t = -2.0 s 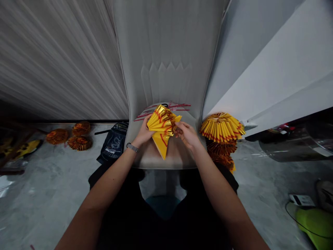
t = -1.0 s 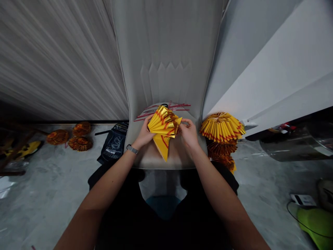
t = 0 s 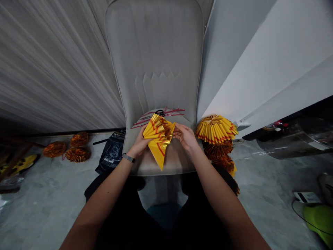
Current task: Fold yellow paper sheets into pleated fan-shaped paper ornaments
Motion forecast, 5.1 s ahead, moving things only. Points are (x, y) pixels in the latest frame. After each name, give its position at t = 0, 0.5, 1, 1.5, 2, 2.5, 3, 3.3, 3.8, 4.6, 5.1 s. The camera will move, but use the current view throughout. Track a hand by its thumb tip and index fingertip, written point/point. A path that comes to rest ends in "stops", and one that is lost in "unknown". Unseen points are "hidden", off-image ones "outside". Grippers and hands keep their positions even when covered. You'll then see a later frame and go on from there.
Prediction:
right hand: (175, 125)/(175, 127) (172, 129)/(173, 129) (171, 128)/(174, 129) (172, 128)/(174, 129) (172, 128)/(176, 126) (171, 127)/(170, 131) (171, 128)/(170, 131) (172, 129)/(172, 131) (175, 127)/(176, 123) (174, 127)/(175, 125) (174, 127)/(176, 129)

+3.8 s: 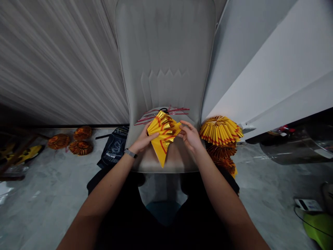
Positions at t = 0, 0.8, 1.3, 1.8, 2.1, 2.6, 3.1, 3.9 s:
left hand: (159, 134)/(156, 121) (157, 135)/(159, 126) (161, 138)/(157, 122) (158, 133)/(158, 122) (158, 130)/(160, 123) (158, 132)/(159, 123) (157, 132)/(156, 123) (159, 135)/(161, 128)

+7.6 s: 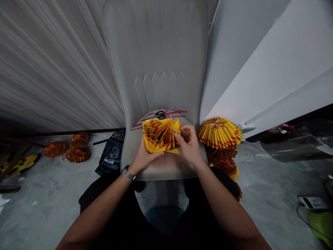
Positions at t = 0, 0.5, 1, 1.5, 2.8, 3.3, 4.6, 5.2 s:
yellow pleated paper ornament: (161, 135) (157, 135) (154, 146) (157, 146) stops
left hand: (164, 151)/(152, 132) (130, 140)/(153, 137) (146, 147)/(147, 134) (159, 146)/(160, 138) (159, 140)/(161, 138) (159, 142)/(161, 140) (156, 142)/(156, 140) (157, 144)/(158, 141)
right hand: (175, 134)/(181, 131) (162, 154)/(171, 129) (167, 155)/(161, 134) (162, 142)/(160, 138) (162, 141)/(162, 140) (164, 148)/(161, 149) (169, 152)/(166, 142) (163, 141)/(165, 140)

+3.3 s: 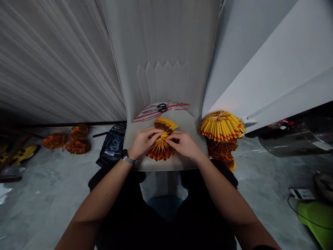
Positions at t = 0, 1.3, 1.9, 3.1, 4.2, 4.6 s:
right hand: (166, 140)/(164, 141) (171, 144)/(169, 134) (165, 133)/(168, 132) (163, 133)/(160, 134) (162, 133)/(160, 133) (162, 134)/(164, 134)

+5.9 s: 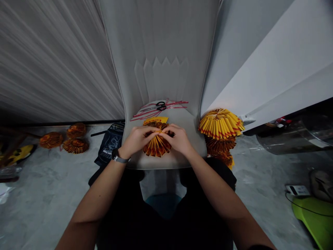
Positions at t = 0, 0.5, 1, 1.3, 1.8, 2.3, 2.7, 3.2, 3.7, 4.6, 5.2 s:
right hand: (160, 133)/(161, 134) (160, 133)/(161, 133) (159, 134)/(157, 128) (168, 131)/(168, 122) (167, 143)/(167, 145) (168, 144)/(164, 142) (164, 143)/(159, 142) (164, 134)/(161, 135) (162, 134)/(160, 135) (160, 130)/(159, 130) (162, 134)/(159, 135)

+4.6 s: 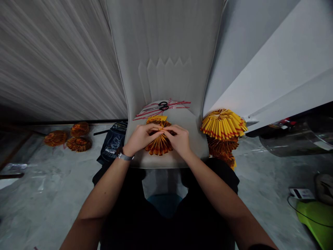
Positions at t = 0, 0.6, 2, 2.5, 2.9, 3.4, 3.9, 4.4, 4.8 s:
right hand: (163, 129)/(162, 130) (165, 133)/(162, 135) (164, 135)/(161, 135) (166, 132)/(163, 132) (164, 133)/(163, 133) (162, 136)/(161, 136) (165, 133)/(164, 134) (165, 132)/(163, 131) (164, 132)/(160, 129)

